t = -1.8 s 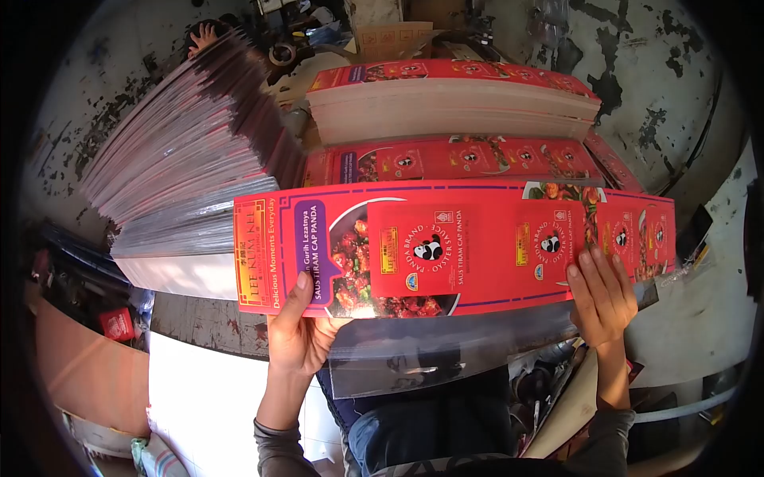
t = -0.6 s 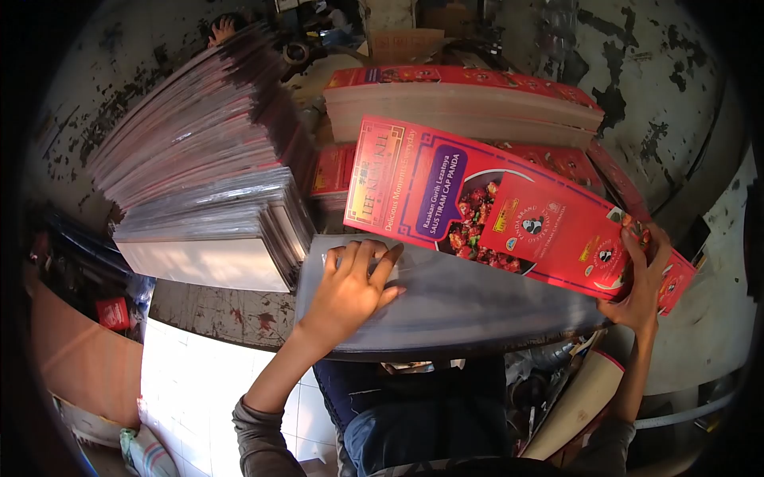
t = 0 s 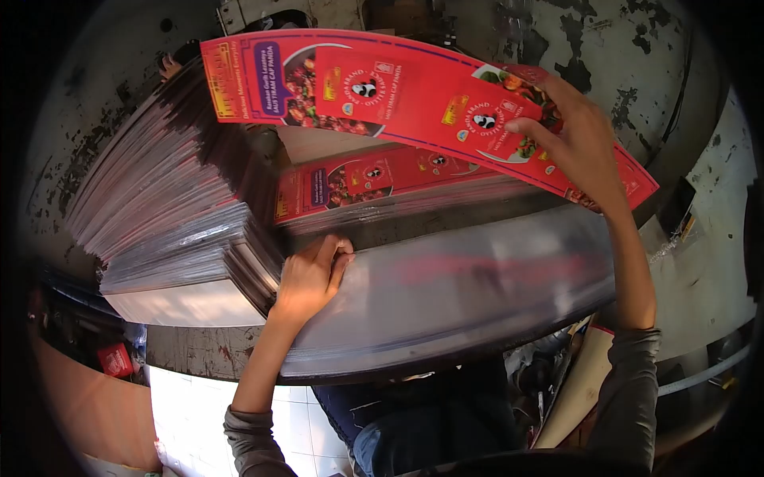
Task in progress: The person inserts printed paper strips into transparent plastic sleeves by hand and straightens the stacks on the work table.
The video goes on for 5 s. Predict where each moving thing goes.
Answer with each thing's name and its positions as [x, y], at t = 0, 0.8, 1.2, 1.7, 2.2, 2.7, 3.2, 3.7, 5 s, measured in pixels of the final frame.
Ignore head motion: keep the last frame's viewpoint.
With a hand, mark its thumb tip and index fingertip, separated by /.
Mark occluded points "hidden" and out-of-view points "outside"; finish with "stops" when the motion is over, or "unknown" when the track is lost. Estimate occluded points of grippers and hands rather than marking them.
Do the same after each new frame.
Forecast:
red printed paper strip: [430, 103] [197, 159] [151, 192] [124, 153] [393, 197] [487, 216] [483, 205] [467, 203] [465, 204]
clear plastic sleeve: [466, 286] [483, 287] [459, 299] [457, 294] [441, 277] [456, 277] [428, 262] [474, 247] [417, 265]
left hand: [352, 261]/[345, 246] [355, 273]/[358, 267] [341, 278]/[358, 266] [349, 279]/[364, 267] [340, 270]/[353, 255] [357, 291]/[336, 277] [318, 247]/[306, 231] [294, 235]/[288, 225] [306, 245]/[286, 220]
right hand: [507, 127]/[527, 87] [220, 147]/[266, 107] [182, 173]/[218, 142] [161, 133]/[205, 104] [438, 180]/[462, 160] [524, 193]/[545, 182] [523, 197]/[550, 178] [502, 187]/[521, 171] [462, 179]/[482, 167]

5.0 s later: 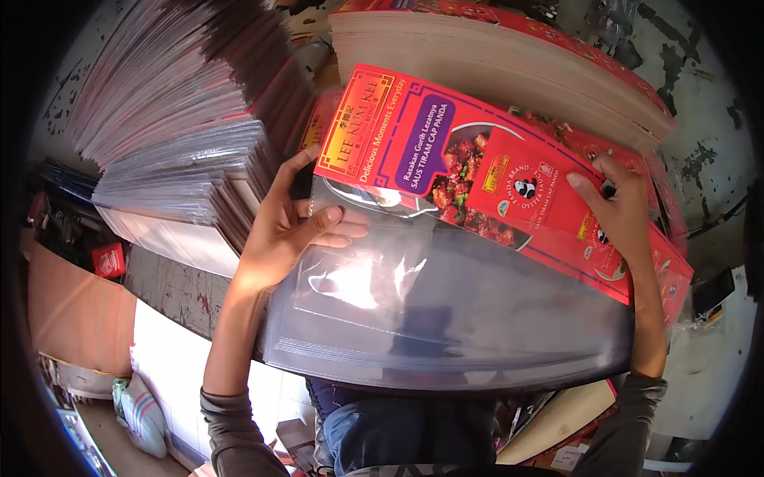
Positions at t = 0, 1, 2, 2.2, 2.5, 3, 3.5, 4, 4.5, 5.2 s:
red printed paper strip: [555, 210] [553, 209] [558, 212] [558, 222] [551, 243] [535, 271] [522, 260] [520, 261] [518, 286] [518, 289]
clear plastic sleeve: [489, 284] [485, 279] [485, 274] [487, 272] [500, 265] [515, 270] [521, 262] [520, 263] [518, 286] [518, 287]
left hand: [336, 202]/[316, 154] [324, 187]/[337, 170] [322, 188]/[343, 188] [321, 187]/[341, 189] [312, 183]/[339, 187] [336, 194]/[326, 166] [394, 265]/[374, 187] [396, 262]/[372, 190] [392, 260]/[365, 204] [367, 213]/[351, 206]
right hand: [565, 179]/[588, 173] [566, 181]/[587, 168] [576, 186]/[599, 163] [572, 196]/[596, 175] [557, 213]/[585, 199] [544, 285]/[575, 232] [595, 294]/[615, 238] [612, 274]/[637, 235] [609, 278]/[638, 248] [628, 254]/[643, 255]

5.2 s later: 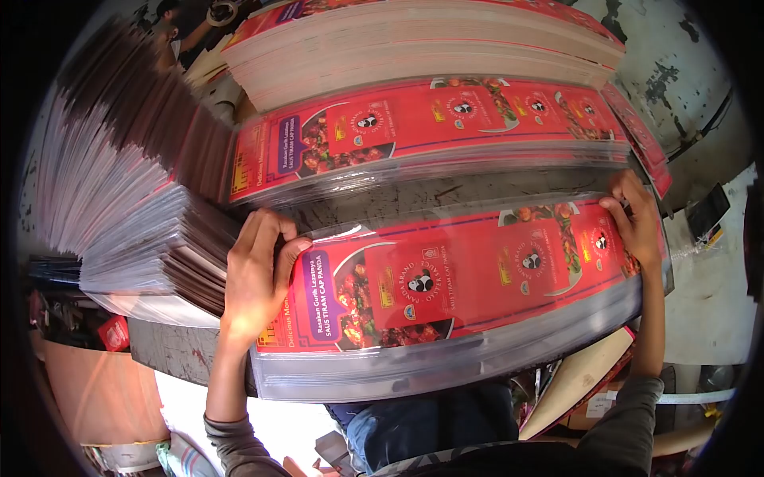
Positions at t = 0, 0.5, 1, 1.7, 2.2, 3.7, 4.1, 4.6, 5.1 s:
red printed paper strip: [481, 273] [481, 274] [483, 269] [438, 111] [429, 109] [428, 106] [428, 106] [428, 106] hidden
clear plastic sleeve: [481, 271] [481, 272] [483, 267] [438, 111] [429, 109] [428, 106] [428, 106] [428, 106] hidden
red printed paper strip: outside outside outside outside outside outside outside outside [496, 122]
left hand: [302, 240]/[285, 239] [305, 238]/[292, 234] [278, 243]/[266, 233] [304, 261]/[290, 218] [306, 259]/[291, 216] [306, 280]/[290, 290] [302, 273]/[290, 279] [296, 246]/[303, 217] [243, 219]/[264, 186]
right hand: [601, 202]/[620, 199] [605, 196]/[619, 194] [616, 191]/[630, 194] [480, 127]/[490, 95] [462, 147]/[455, 117] [466, 8]/outside [485, 10]/outside [491, 26]/outside [520, 164]/[498, 110]

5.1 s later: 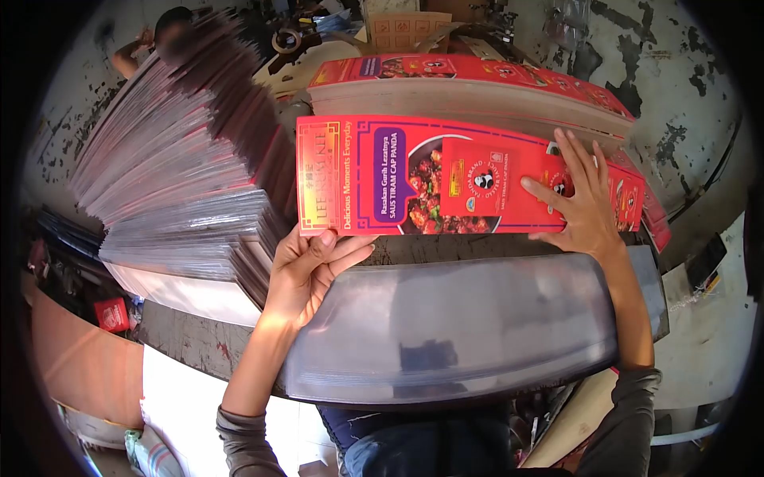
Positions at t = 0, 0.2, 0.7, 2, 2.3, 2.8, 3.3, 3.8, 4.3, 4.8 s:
left hand: [324, 229]/[344, 207] [328, 236]/[347, 216] [318, 243]/[343, 225] [306, 259]/[331, 229] [305, 268]/[328, 231] [369, 279]/[360, 251] [383, 295]/[381, 265] [380, 293]/[383, 265] [369, 287]/[377, 275] [377, 286]/[378, 269]
right hand: [537, 219]/[526, 175] [527, 250]/[523, 183] [534, 236]/[535, 181] [544, 230]/[533, 185] [550, 233]/[532, 181] [538, 240]/[527, 177] [534, 241]/[520, 176] [531, 243]/[515, 179] [530, 243]/[511, 182] unknown

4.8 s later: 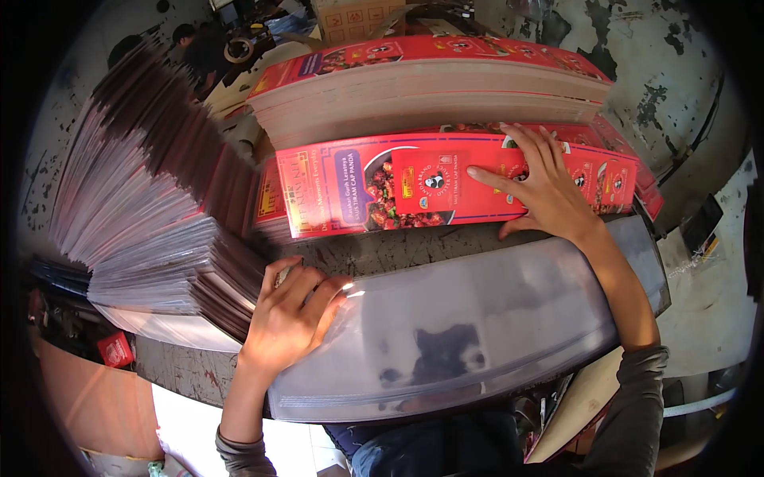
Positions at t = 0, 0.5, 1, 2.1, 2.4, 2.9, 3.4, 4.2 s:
red printed paper strip: [479, 179] [479, 179] [480, 206] [477, 195] [479, 186] [475, 192] stops

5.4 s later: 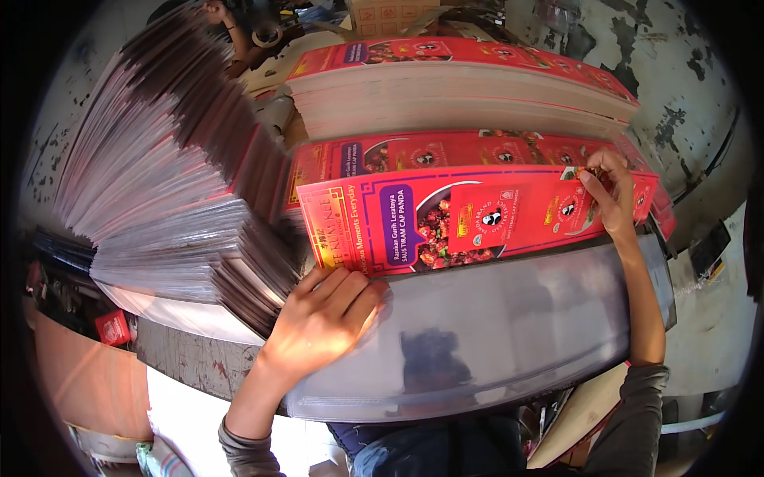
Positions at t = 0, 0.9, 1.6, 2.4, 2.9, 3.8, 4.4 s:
red printed paper strip: [535, 211] [486, 114] hidden [275, 148] [525, 227] [550, 227] [551, 223]
clear plastic sleeve: [495, 326] [506, 317] [506, 316] [507, 316] [493, 326] [493, 314] [498, 305]
left hand: [376, 306]/[375, 292] [395, 318]/[373, 315] [385, 319]/[370, 322] [381, 303]/[356, 306] [387, 317]/[351, 301] [333, 256]/[335, 244] [330, 251]/[327, 245]
right hand: [579, 175]/[587, 174] [590, 134]/[608, 115] outside [368, 105]/[428, 90] [576, 206]/[591, 198] [589, 221]/[605, 202] [593, 219]/[607, 196]

